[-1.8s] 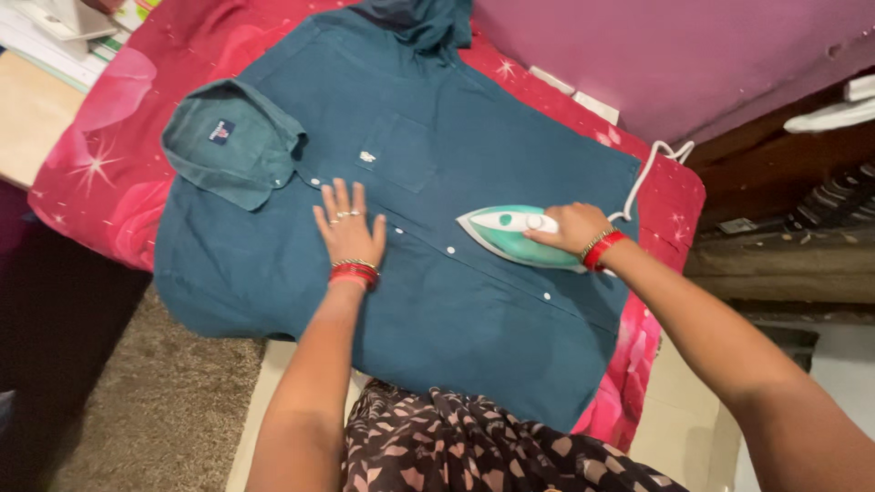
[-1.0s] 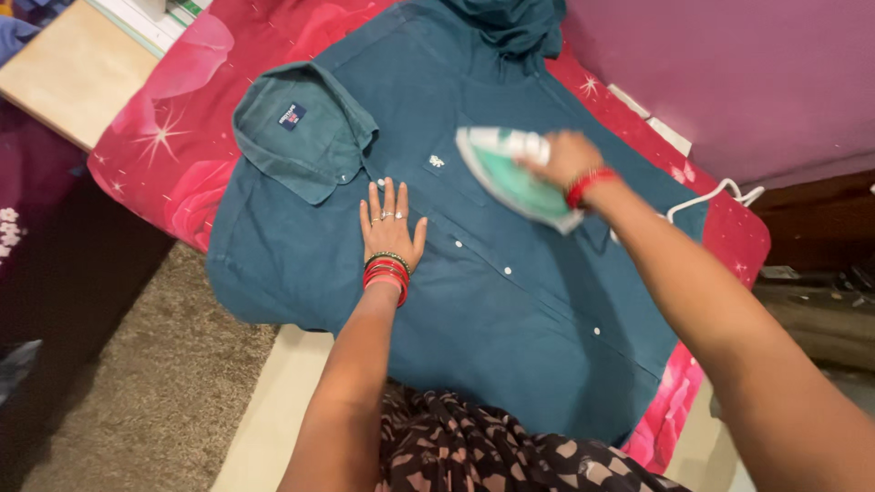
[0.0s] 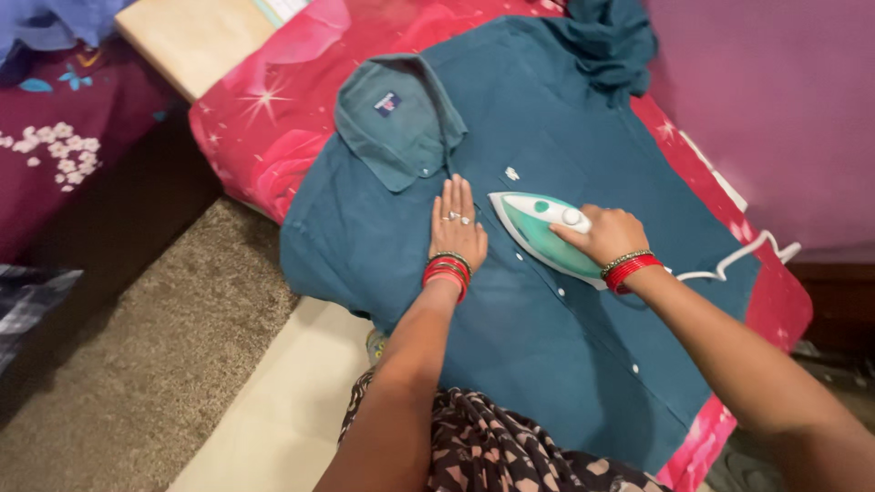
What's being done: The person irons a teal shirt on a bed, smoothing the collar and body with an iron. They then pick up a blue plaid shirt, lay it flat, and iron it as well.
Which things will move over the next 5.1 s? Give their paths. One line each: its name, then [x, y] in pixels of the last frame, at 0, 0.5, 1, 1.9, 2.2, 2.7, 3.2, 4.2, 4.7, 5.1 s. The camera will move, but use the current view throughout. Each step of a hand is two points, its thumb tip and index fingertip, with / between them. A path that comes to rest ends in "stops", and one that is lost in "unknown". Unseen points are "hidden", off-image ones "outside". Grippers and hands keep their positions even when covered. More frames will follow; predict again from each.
teal and white iron: [550, 234] [503, 132] [592, 256] [623, 327] [635, 204] [635, 297] [688, 285] [736, 303] [697, 430] [749, 349]
left hand: [477, 225]/[460, 181] [476, 222]/[458, 178] [476, 225]/[461, 182] [558, 215]/[553, 172] [555, 211]/[548, 170] [559, 218]/[553, 176] [563, 223]/[560, 179] [618, 294]/[622, 247] stops
right hand: [549, 224]/[577, 219] [500, 117]/[529, 116] [597, 248]/[627, 249] [629, 322]/[659, 329] [637, 193]/[665, 198] [643, 307]/[667, 307] [695, 286]/[728, 296] [748, 296]/[777, 312] [702, 437]/[728, 449] [761, 345]/[790, 366]

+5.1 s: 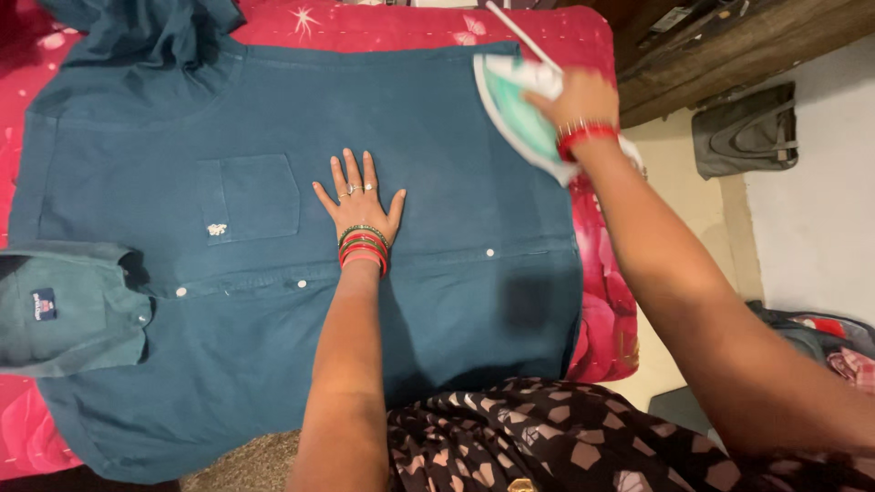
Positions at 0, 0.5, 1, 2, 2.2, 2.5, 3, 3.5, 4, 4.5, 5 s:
teal and white iron: [524, 111] [551, 202] [521, 161] [604, 266] [628, 280] [624, 285] [528, 327] [492, 299] [288, 294] [395, 276] [161, 304]
left hand: [401, 190]/[363, 153] [403, 193]/[365, 156] [401, 192]/[367, 151] [577, 42]/[565, 71] outside/[602, 16] outside [434, 199]/[424, 158] [313, 359]/[229, 356] [325, 363]/[234, 356] [316, 358]/[220, 356] [311, 355]/[215, 355]
right hand: [524, 99]/[560, 88] [566, 215]/[590, 191] [517, 157]/[553, 142] [619, 285]/[638, 255] [629, 296]/[653, 278] [629, 301]/[654, 287] [540, 333]/[560, 308] [493, 294]/[515, 271] [271, 290]/[289, 256] [375, 274]/[390, 240] [129, 306]/[146, 267]

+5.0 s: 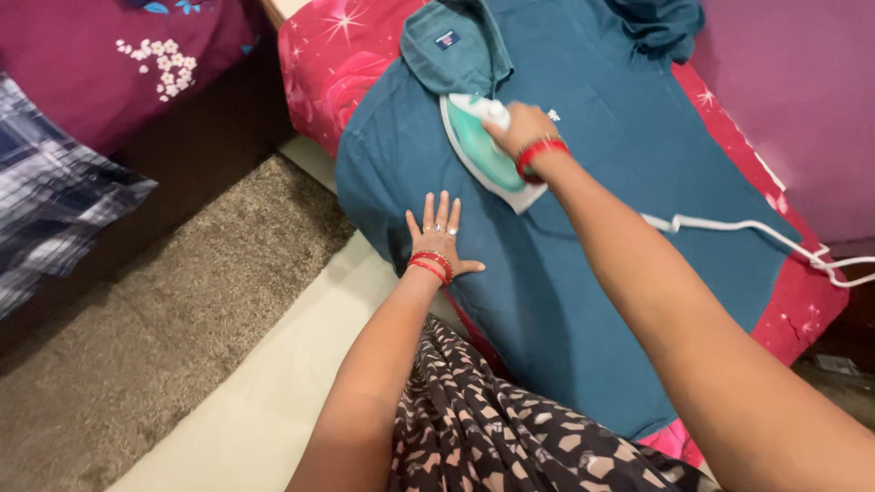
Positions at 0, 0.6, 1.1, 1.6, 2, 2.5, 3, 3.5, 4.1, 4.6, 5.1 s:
teal and white iron: [488, 146] [531, 268] [427, 101] [460, 210] [408, 97] [444, 173] [465, 156] [505, 145] [518, 168] [597, 303] [572, 274]
left hand: [482, 270]/[454, 198] [385, 107]/[360, 96] [364, 106]/[353, 104] [364, 106]/[359, 104] [353, 119]/[350, 119] [353, 121]/[350, 121] [376, 115]/[370, 98] [450, 139]/[430, 105] [448, 140]/[430, 107] [467, 176]/[453, 139] [505, 235]/[501, 198]
right hand: [488, 127]/[512, 126] [532, 256]/[557, 257] [424, 83]/[449, 82] [462, 203]/[491, 196] [400, 80]/[425, 79] [445, 161]/[473, 156] [463, 133]/[487, 133] [507, 128]/[532, 132] [522, 154]/[545, 158] [605, 290]/[625, 291] [580, 269]/[597, 274]

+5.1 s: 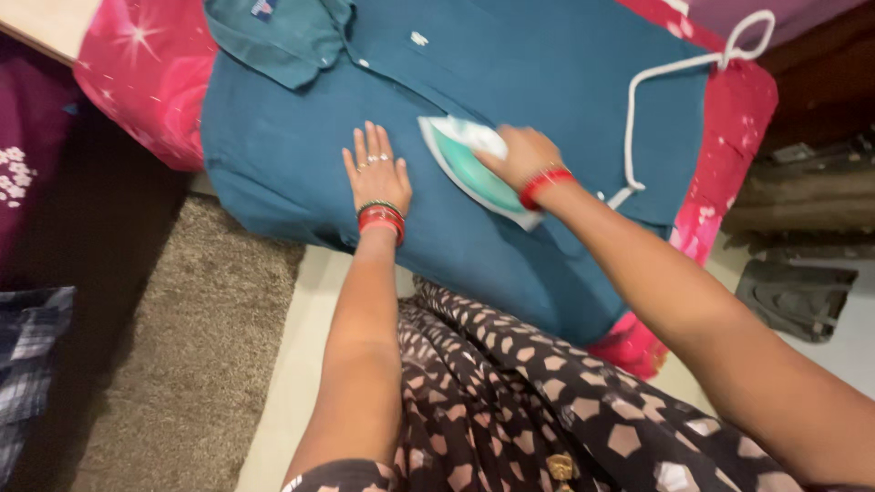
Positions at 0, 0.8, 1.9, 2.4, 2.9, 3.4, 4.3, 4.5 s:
teal and white iron: [477, 165] [585, 233] [606, 298] [590, 294] [648, 339] [644, 255] [589, 245] [500, 180]
left hand: [400, 161]/[375, 127] [405, 168]/[383, 133] [487, 226]/[465, 189] [500, 320]/[499, 316] [551, 331]/[545, 340] [556, 333]/[547, 336] [493, 229]/[462, 195] [470, 222]/[434, 192]
right hand: [479, 157]/[502, 151] [591, 231]/[611, 217] [621, 317]/[641, 300] [599, 306]/[623, 285] [659, 351]/[676, 325] [650, 251]/[671, 232] [585, 238]/[609, 230] [494, 174]/[515, 162]

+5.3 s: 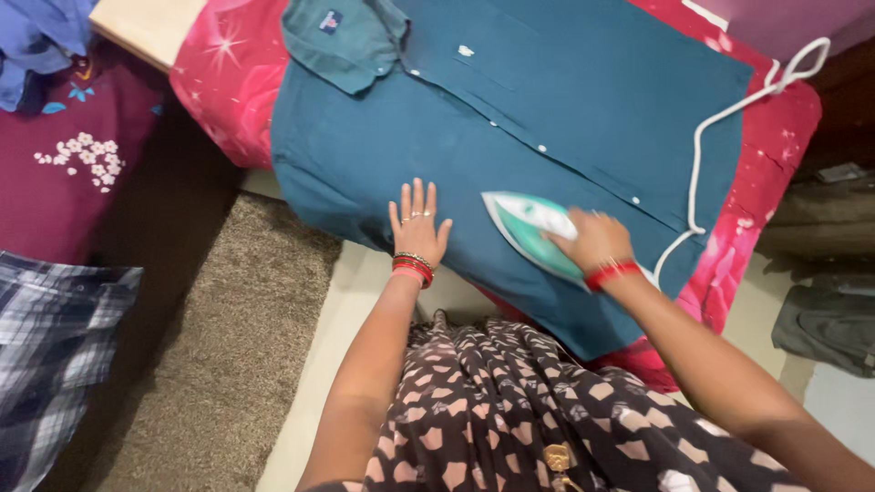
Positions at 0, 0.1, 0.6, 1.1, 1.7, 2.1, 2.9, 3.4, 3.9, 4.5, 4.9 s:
teal and white iron: [539, 235] [490, 182] [459, 191] [584, 154] outside [577, 112] [572, 63] [584, 12] [638, 135] [719, 54] [708, 193]
left hand: [448, 221]/[428, 184] [438, 213]/[419, 178] [392, 155]/[380, 129] [444, 128]/[421, 87] [445, 131]/[429, 92] [437, 130]/[423, 96] [430, 130]/[422, 94] [431, 129]/[424, 92] [447, 118]/[433, 86] [584, 95]/[569, 44] [588, 89]/[574, 39]
right hand: [542, 234]/[566, 222] [492, 178]/[515, 166] [461, 192]/[481, 179] [587, 146]/[615, 151] outside [575, 102]/[603, 102] [573, 51]/[596, 50] outside [647, 135]/[673, 126] [729, 36]/[765, 47] [715, 184]/[747, 190]

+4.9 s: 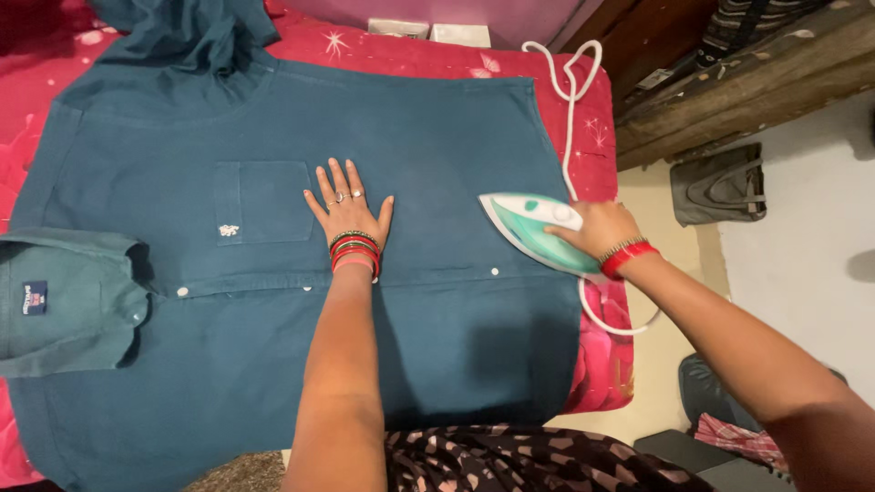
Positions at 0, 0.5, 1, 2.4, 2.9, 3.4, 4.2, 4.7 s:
teal and white iron: [543, 231] [527, 97] [508, 203] [524, 246] [523, 213] [430, 134] [357, 227] hidden
teal button-up shirt: [312, 269] [312, 269] [312, 269] [279, 275] [196, 388] outside outside outside
left hand: [389, 198]/[345, 161] [387, 195]/[345, 158] [350, 211]/[312, 177] outside outside unknown
right hand: [544, 225]/[570, 211] [526, 78]/[554, 75] [506, 188]/[536, 180] [526, 215]/[552, 219] [520, 180]/[538, 182] [423, 155]/[435, 133] [135, 299]/[112, 280] outside

